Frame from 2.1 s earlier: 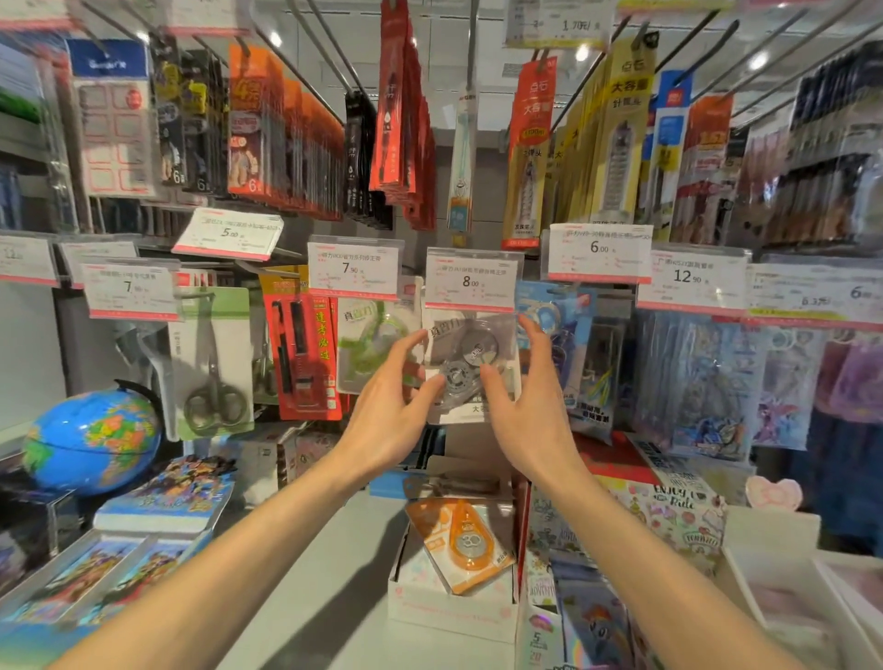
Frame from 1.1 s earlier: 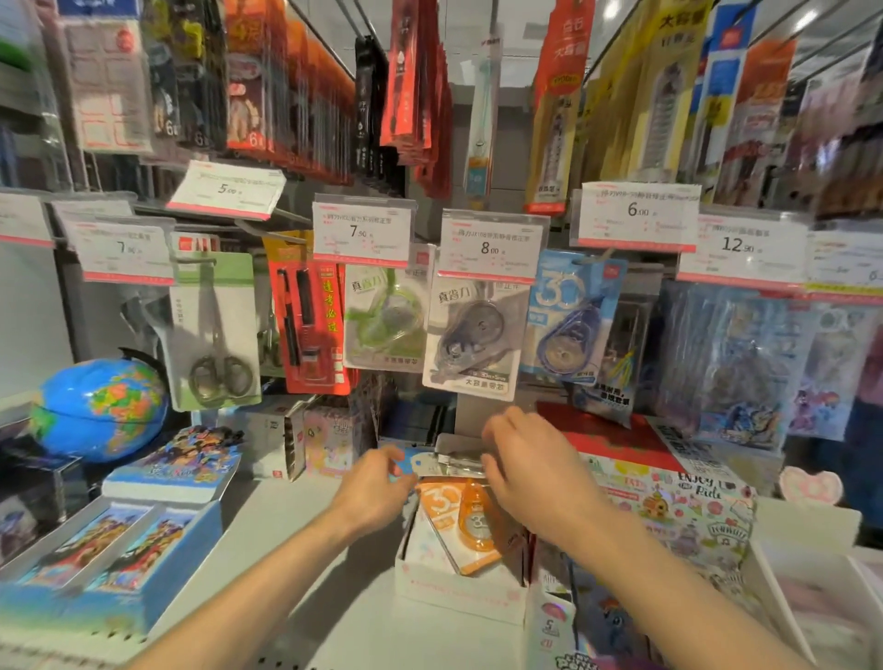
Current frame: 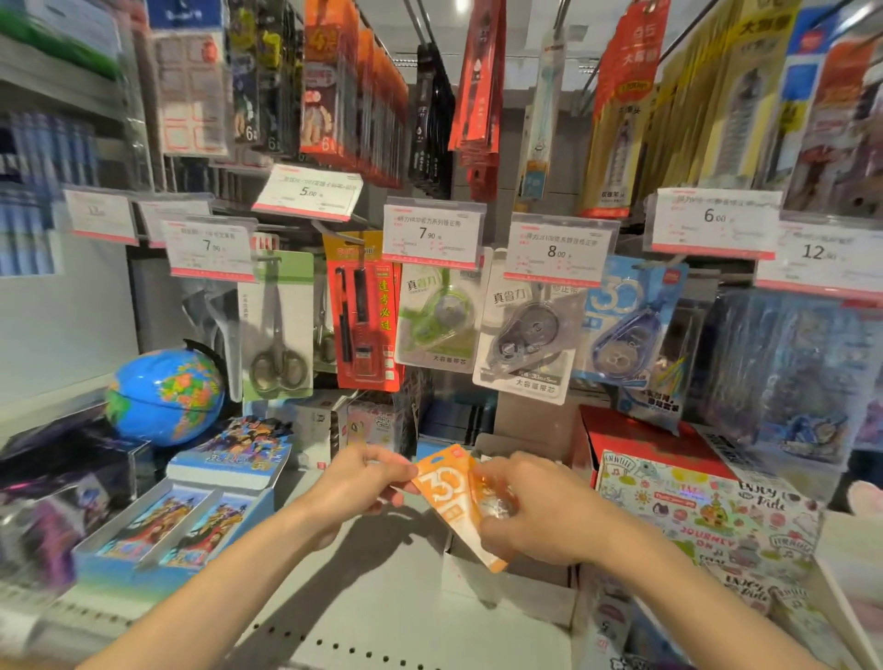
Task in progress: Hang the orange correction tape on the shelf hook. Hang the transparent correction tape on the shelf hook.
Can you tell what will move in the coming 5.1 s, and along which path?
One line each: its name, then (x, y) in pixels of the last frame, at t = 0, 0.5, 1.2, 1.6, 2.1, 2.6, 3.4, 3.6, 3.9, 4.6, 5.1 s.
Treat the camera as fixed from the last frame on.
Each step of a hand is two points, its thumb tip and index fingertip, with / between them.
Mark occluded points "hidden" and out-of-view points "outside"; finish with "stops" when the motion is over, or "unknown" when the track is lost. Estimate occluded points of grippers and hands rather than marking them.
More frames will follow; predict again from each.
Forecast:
orange correction tape pack: (466, 503) (590, 440) (730, 369) (702, 340) (677, 340) (667, 336) (630, 325) stops
transparent correction tape on cream 40m card: (507, 467) (507, 467) (507, 467) (507, 467) (507, 467) (507, 467) (507, 467) (507, 467) (498, 466) (470, 439) (436, 467)
left hand: (415, 471)/(416, 476) (520, 390)/(520, 393) (647, 229)/(659, 240) (660, 210)/(662, 224) (624, 269)/(626, 287) (624, 339)/(620, 332) (564, 392)/(566, 367) (490, 441)/(487, 425) (471, 462)/(457, 474) (424, 434)/(431, 431) (380, 423)/(391, 421)
right hand: (488, 532)/(475, 496) (608, 483)/(596, 402) (732, 430)/(778, 350) (701, 395)/(755, 317) (667, 388)/(719, 318) (692, 373)/(729, 311) (666, 403)/(696, 350) (629, 450)/(636, 404) (537, 456)/(534, 421) (503, 454)/(505, 437) (453, 467)/(458, 442)

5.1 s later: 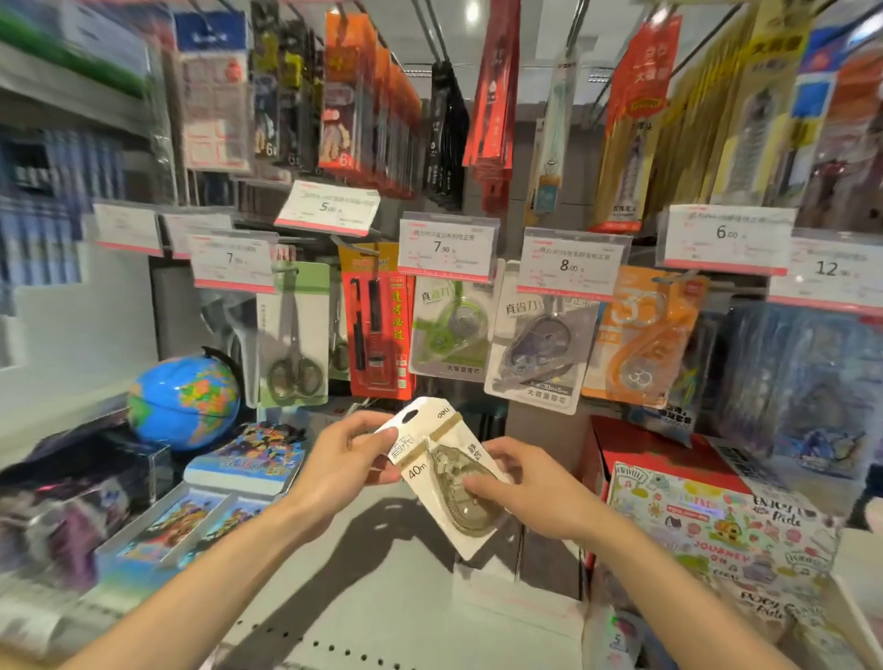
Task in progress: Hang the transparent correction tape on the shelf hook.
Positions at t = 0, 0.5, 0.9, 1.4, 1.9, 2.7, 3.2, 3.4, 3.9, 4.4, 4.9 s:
transparent correction tape on cream 40m card: (448, 477) (408, 451) (286, 407) (294, 410) (446, 391) (469, 362) (438, 323) (431, 317) (430, 327) (416, 327) (403, 318)
white 7.90 price tag: (447, 249) (447, 249) (447, 249) (447, 249) (447, 249) (445, 234) (443, 221) (450, 224) (448, 249) stops
left hand: (393, 431)/(404, 430) (379, 409)/(382, 393) (312, 381)/(317, 368) (323, 379)/(330, 367) (437, 352)/(444, 338) (396, 244)/(406, 259) (389, 230)/(402, 239) (387, 238)/(403, 230) (388, 263)/(404, 254) (419, 336)/(415, 289) (413, 332)/(412, 277)
right hand: (465, 477)/(469, 451) (434, 466)/(445, 453) (348, 436)/(367, 430) (362, 439)/(377, 431) (494, 421)/(507, 402) (513, 387)/(527, 368) (484, 341)/(500, 327) (475, 329)/(493, 321) (467, 333)/(486, 328) (455, 332)/(489, 325) (441, 351)/(464, 306)

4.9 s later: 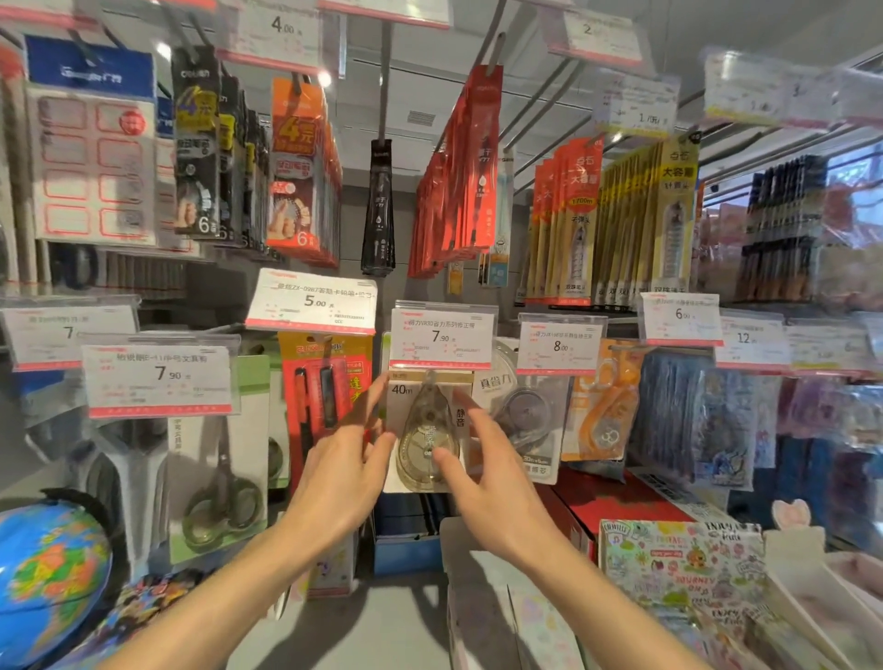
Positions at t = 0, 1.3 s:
left hand: (393, 426)/(384, 364) (406, 465)/(394, 395)
right hand: (437, 445)/(449, 391) (424, 477)/(438, 406)

